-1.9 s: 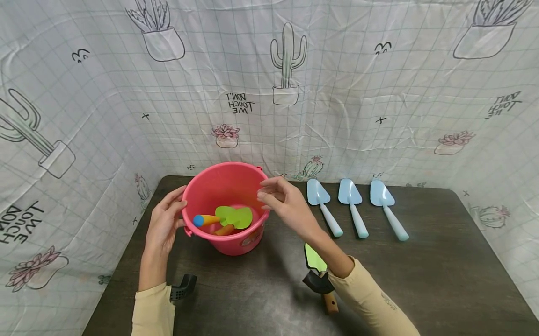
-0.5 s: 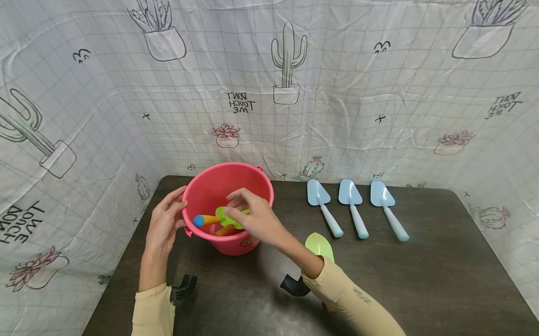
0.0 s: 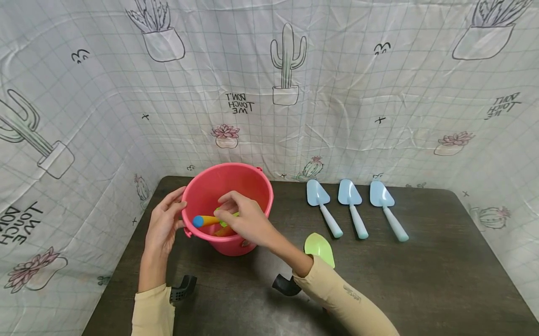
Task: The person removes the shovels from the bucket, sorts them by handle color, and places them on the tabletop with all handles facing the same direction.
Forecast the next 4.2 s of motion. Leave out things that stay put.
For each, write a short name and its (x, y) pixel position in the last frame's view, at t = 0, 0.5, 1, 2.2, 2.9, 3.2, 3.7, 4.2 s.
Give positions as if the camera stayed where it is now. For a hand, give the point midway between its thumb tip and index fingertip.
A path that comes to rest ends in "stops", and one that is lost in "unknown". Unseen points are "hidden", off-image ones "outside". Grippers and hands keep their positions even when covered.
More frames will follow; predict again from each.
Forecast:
right hand: (227, 208) (220, 205) (217, 207) (219, 222) stops

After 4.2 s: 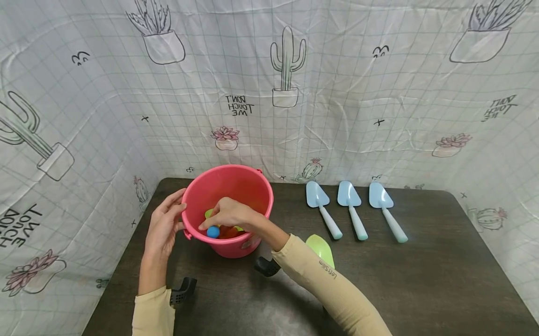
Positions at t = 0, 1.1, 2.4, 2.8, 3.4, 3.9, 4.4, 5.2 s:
green trowel with yellow handle and blue tip: (213, 227) (221, 214) (229, 211) (232, 206) (233, 203) (235, 203) (237, 202) (246, 195)
right hand: (221, 226) (231, 224) (247, 209) (250, 201) (259, 198) (261, 197) (264, 197) (276, 189)

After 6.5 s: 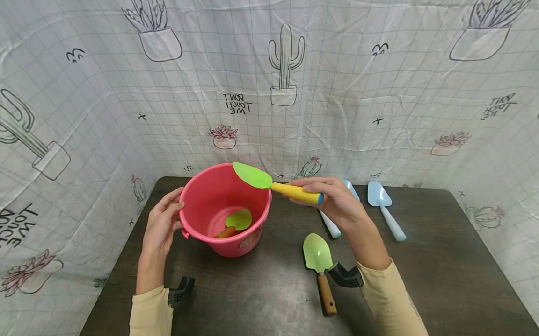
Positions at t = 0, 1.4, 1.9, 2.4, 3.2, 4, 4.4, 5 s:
green trowel with yellow handle and blue tip: (276, 187) (305, 188) (313, 192) (327, 195) (341, 203) (356, 210) (357, 210) (359, 217)
right hand: (307, 187) (339, 191) (348, 195) (360, 197) (374, 206) (380, 216) (374, 218) (374, 224)

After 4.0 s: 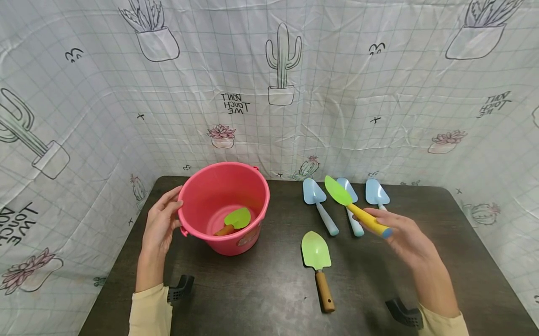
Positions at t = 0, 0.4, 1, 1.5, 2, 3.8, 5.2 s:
green trowel with yellow handle and blue tip: (354, 208) (355, 209) (356, 215) (356, 222) (355, 234) (361, 270) (364, 282)
right hand: (378, 214) (372, 216) (372, 222) (373, 229) (368, 239) (372, 278) (376, 286)

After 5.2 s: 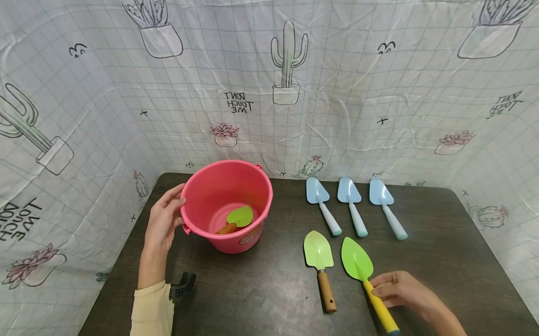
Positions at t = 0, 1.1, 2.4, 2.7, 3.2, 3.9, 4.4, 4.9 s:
right hand: (379, 288) (384, 285) (386, 211) (379, 197) (369, 190) (351, 183) (329, 178) (313, 182)

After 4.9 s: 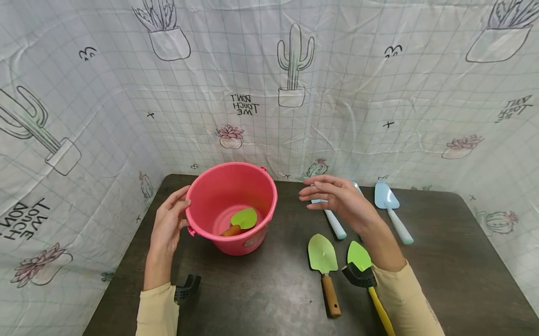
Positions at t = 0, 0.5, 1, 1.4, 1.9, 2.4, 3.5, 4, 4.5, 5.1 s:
right hand: (318, 184) (307, 184) (291, 182) (279, 185) (266, 190) (252, 196) (237, 205) (237, 207) (237, 213) (232, 217)

